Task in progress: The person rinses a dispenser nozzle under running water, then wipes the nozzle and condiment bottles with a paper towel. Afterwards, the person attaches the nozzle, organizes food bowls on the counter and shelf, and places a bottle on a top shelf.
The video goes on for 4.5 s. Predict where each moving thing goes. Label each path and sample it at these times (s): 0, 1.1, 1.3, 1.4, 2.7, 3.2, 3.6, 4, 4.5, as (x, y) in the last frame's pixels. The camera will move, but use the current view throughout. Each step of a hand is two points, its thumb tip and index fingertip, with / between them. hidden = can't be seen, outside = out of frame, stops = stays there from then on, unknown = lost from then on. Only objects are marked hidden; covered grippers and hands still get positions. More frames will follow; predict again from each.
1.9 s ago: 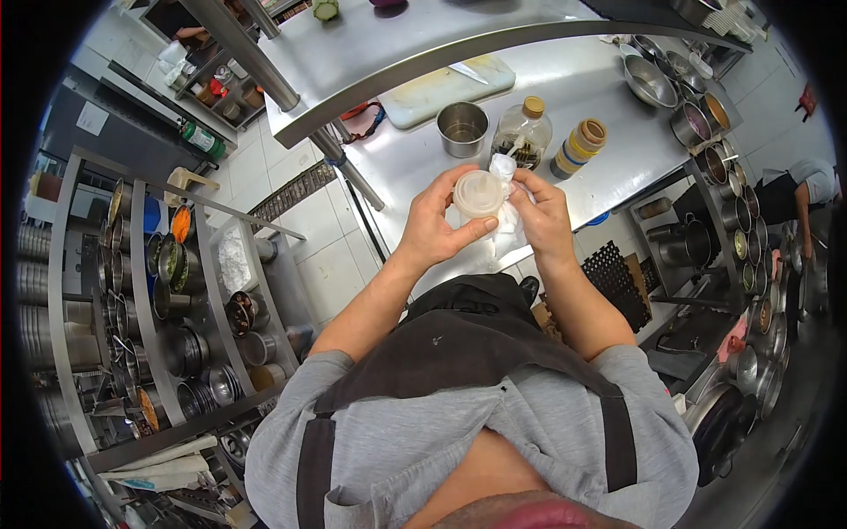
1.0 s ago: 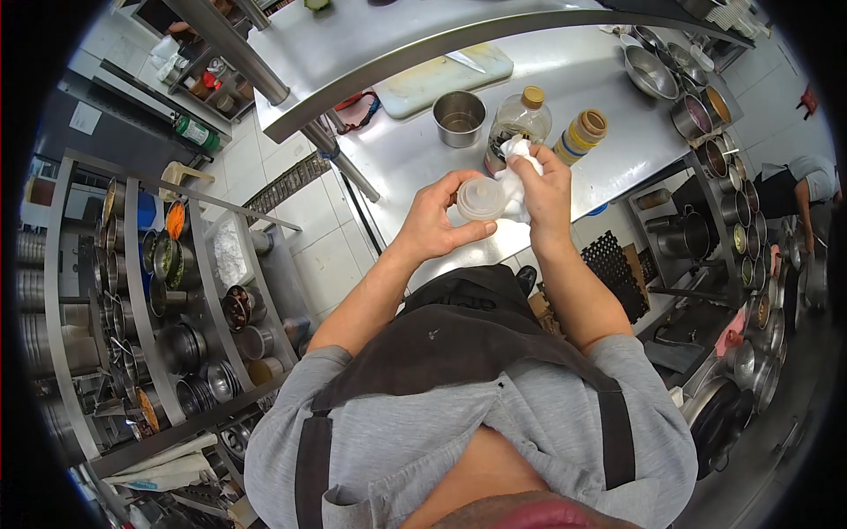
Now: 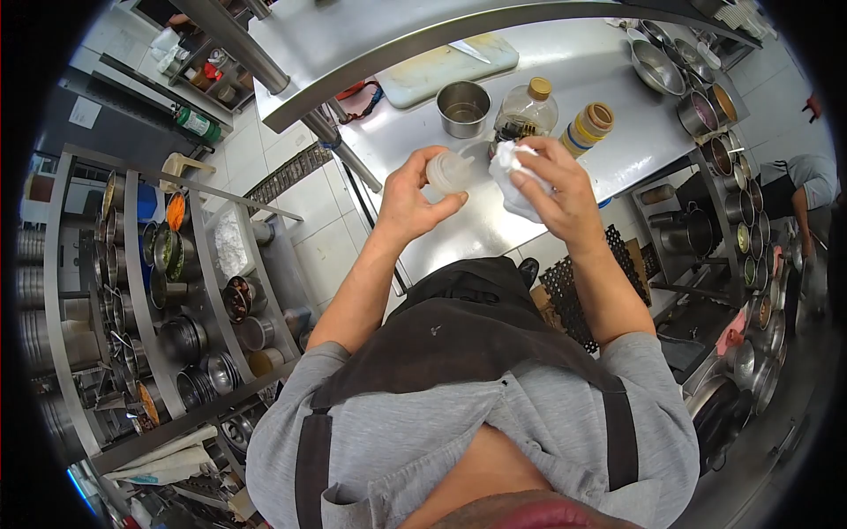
translucent plastic nozzle cap: (449, 172) (462, 184) (459, 186) (455, 170) (468, 178) (472, 189) (469, 178) (470, 174) (466, 170)
white paper towel: (513, 177) (477, 171) (475, 172) (477, 197) (495, 213) (505, 214) (506, 222) (500, 215) (498, 216)
left hand: (464, 196)/(448, 155) (470, 199)/(467, 158) (468, 201)/(463, 160) (460, 191)/(449, 149) (466, 191)/(469, 150) (474, 222)/(484, 167) (478, 207)/(477, 157) (472, 190)/(472, 146) (469, 187)/(464, 145)
right hand: (518, 175)/(514, 156) (479, 181)/(480, 172) (478, 185)/(478, 177) (478, 207)/(477, 198) (491, 184)/(496, 173) (506, 192)/(500, 175) (499, 189)/(499, 180) (498, 182)/(498, 171) (499, 186)/(496, 174)

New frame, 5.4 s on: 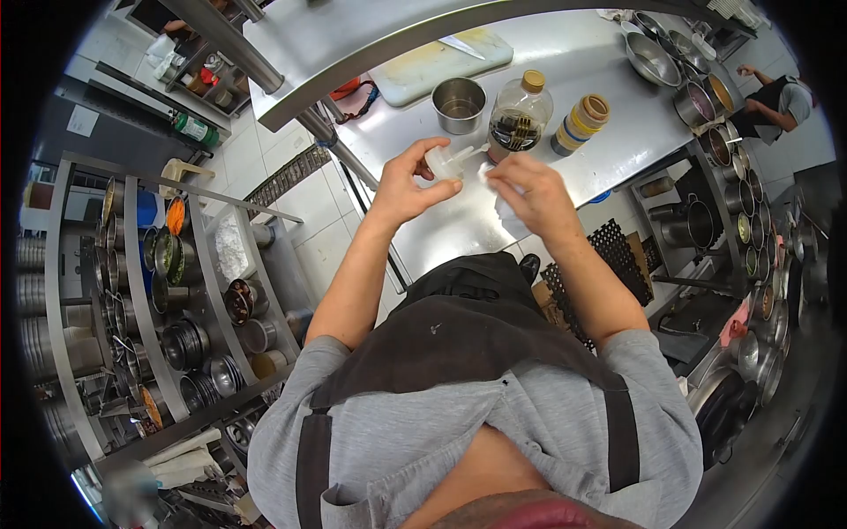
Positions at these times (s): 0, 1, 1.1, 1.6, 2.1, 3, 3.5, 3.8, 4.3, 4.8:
translucent plastic nozzle cap: (442, 163) (453, 183) (448, 179) (439, 167) (437, 161) (428, 161) (461, 172) (452, 165) (437, 191) (433, 188)
white paper towel: (507, 212) (514, 188) (519, 189) (496, 234) (519, 207) (515, 177) (502, 198) (495, 208) (546, 222) (530, 214)
left hand: (456, 184)/(446, 149) (460, 214)/(451, 162) (455, 208)/(444, 157) (443, 182)/(444, 145) (426, 170)/(436, 145) (409, 145)/(433, 149) (447, 162)/(462, 162) (461, 179)/(448, 149) (441, 201)/(433, 174) (530, 211)/(528, 202)
right hand: (493, 185)/(491, 175) (505, 161)/(501, 147) (518, 149)/(514, 135) (481, 200)/(480, 190) (511, 176)/(511, 167) (518, 159)/(525, 145) (473, 180)/(467, 160) (495, 191)/(489, 173) (556, 212)/(554, 197) (549, 213)/(547, 177)

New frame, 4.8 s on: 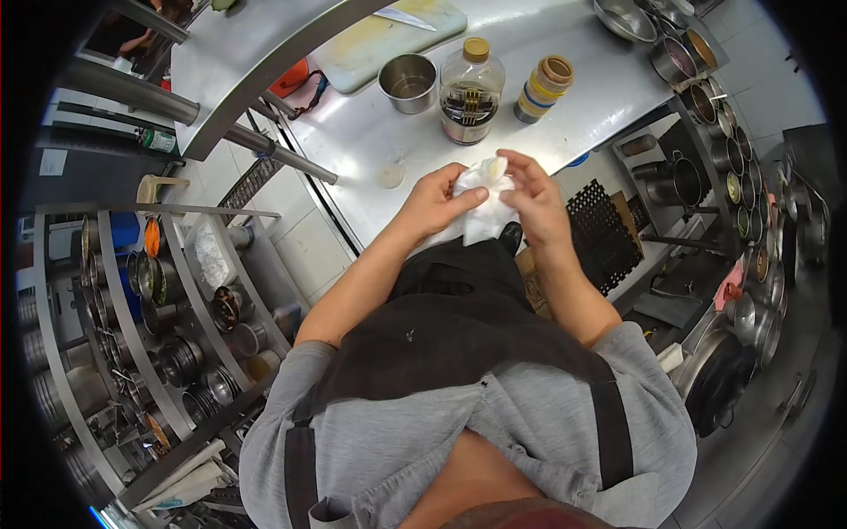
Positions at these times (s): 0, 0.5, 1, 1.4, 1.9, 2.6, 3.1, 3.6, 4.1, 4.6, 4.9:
white paper towel: (484, 198) (487, 187) (545, 152) (598, 134) (592, 121) (607, 88) (563, 65) (557, 73) (562, 72) stops
left hand: (483, 196)/(482, 184) (481, 172)/(473, 168) (529, 139)/(523, 126) (586, 139)/(581, 114) (577, 117)/(578, 104) (619, 120)/(609, 86) (557, 101)/(524, 70) (566, 96)/(533, 62) (563, 93)/(531, 65) (574, 95)/(546, 67) (569, 88)/(535, 60)
right hand: (505, 195)/(501, 155) (515, 190)/(517, 172) (568, 155)/(567, 132) (615, 130)/(603, 115) (609, 119)/(603, 107) (615, 89)/(604, 82) (578, 83)/(567, 64) (569, 82)/(561, 75) (569, 82)/(565, 76) (573, 87)/(568, 79) (571, 79)/(567, 71)

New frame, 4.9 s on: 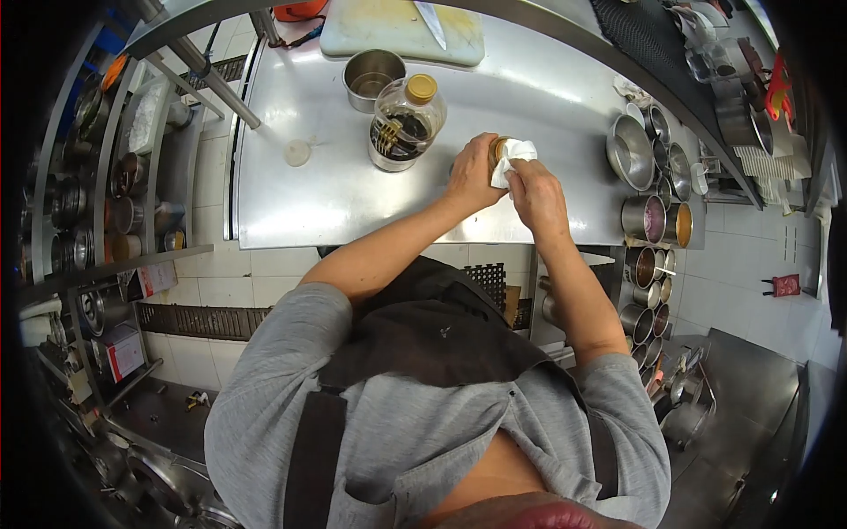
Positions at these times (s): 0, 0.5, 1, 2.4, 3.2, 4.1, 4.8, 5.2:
white paper towel: (512, 159) (514, 160) (520, 159) (517, 161) (543, 171) (551, 234) (505, 259) (551, 167)
yellow-labeled condiment squeeze bottle: (498, 152) (497, 156) (493, 161) (504, 153) (502, 160) (506, 173) stops
left hand: (509, 180)/(495, 135) (511, 180)/(508, 139) (500, 187)/(500, 134) (516, 183)/(507, 143) (509, 187)/(505, 141) (496, 191)/(482, 142) (488, 244)/(504, 244) (503, 190)/(520, 136)
right hand: (512, 174)/(515, 164) (510, 178)/(512, 168) (522, 178)/(519, 167) (509, 173)/(516, 165) (534, 180)/(535, 170) (575, 225)/(558, 208) (515, 251)/(512, 233) (562, 174)/(567, 164)

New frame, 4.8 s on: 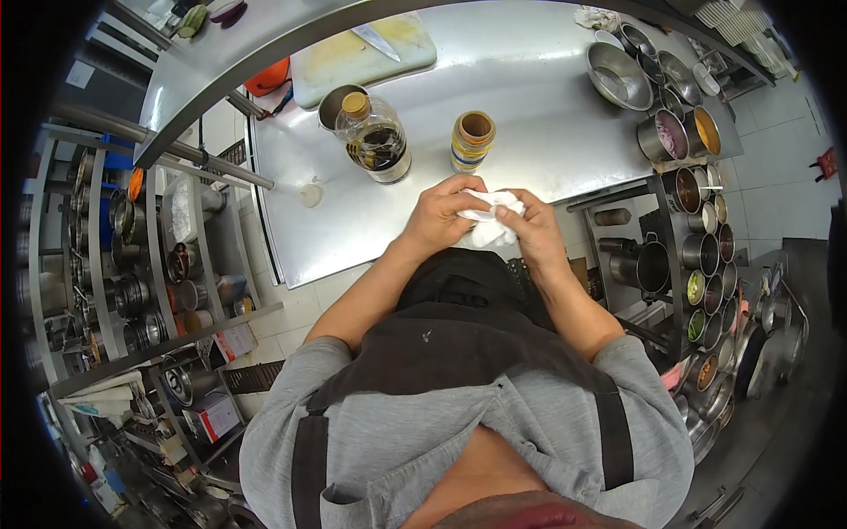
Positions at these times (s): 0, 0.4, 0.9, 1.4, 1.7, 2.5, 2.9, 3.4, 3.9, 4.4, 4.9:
white paper towel: (494, 218) (508, 117) (491, 144) (472, 148) (497, 136) (491, 136) (484, 148) (474, 148) (487, 145) (501, 141) (475, 154)
left hand: (472, 210)/(484, 204) (479, 158)/(473, 104) (481, 148)/(459, 109) (482, 154)/(460, 110) (485, 152)/(457, 111) (468, 163)/(450, 116) (483, 162)/(461, 118) (483, 159)/(458, 119) (482, 158)/(454, 121) (475, 163)/(451, 115) (489, 163)/(470, 123)
right hand: (498, 207)/(494, 191) (521, 118)/(523, 107) (492, 149)/(492, 138) (483, 164)/(474, 153) (504, 151)/(499, 137) (494, 155)/(491, 140) (485, 162)/(483, 149) (485, 166)/(477, 152) (486, 162)/(485, 154) (502, 154)/(497, 141) (479, 173)/(472, 157)

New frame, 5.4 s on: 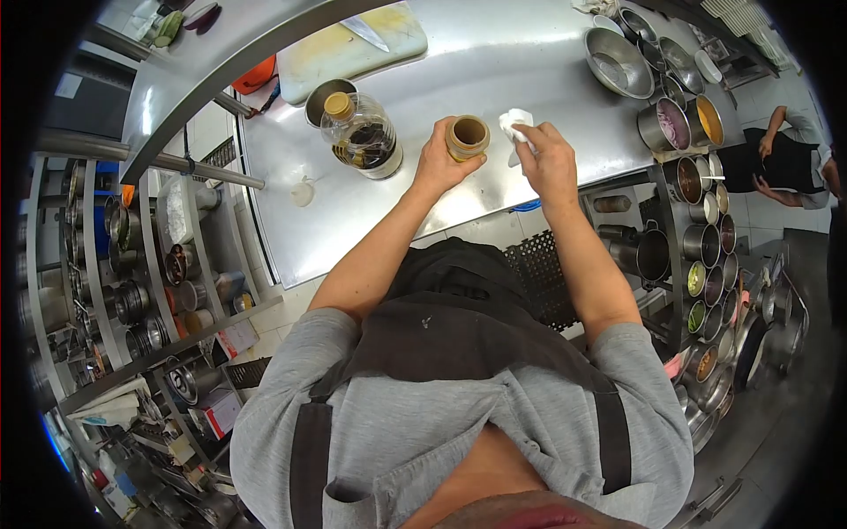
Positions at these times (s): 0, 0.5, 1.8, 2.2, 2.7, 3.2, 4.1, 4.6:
white paper towel: (515, 128) (488, 143) (471, 182) (473, 175) (455, 176) (456, 169) (478, 211) (501, 179)
left hand: (482, 158)/(457, 121) (482, 151)/(453, 120) (459, 185)/(456, 171) (451, 178)/(442, 144) (431, 152)/(440, 152) (424, 146)/(432, 143) (471, 212)/(477, 187) (490, 211)/(500, 181)
right hand: (519, 143)/(515, 128) (481, 164)/(480, 151) (493, 184)/(494, 155) (503, 178)/(499, 179) (499, 191)/(498, 188) (501, 184)/(502, 177) (487, 212)/(478, 198) (502, 183)/(494, 162)

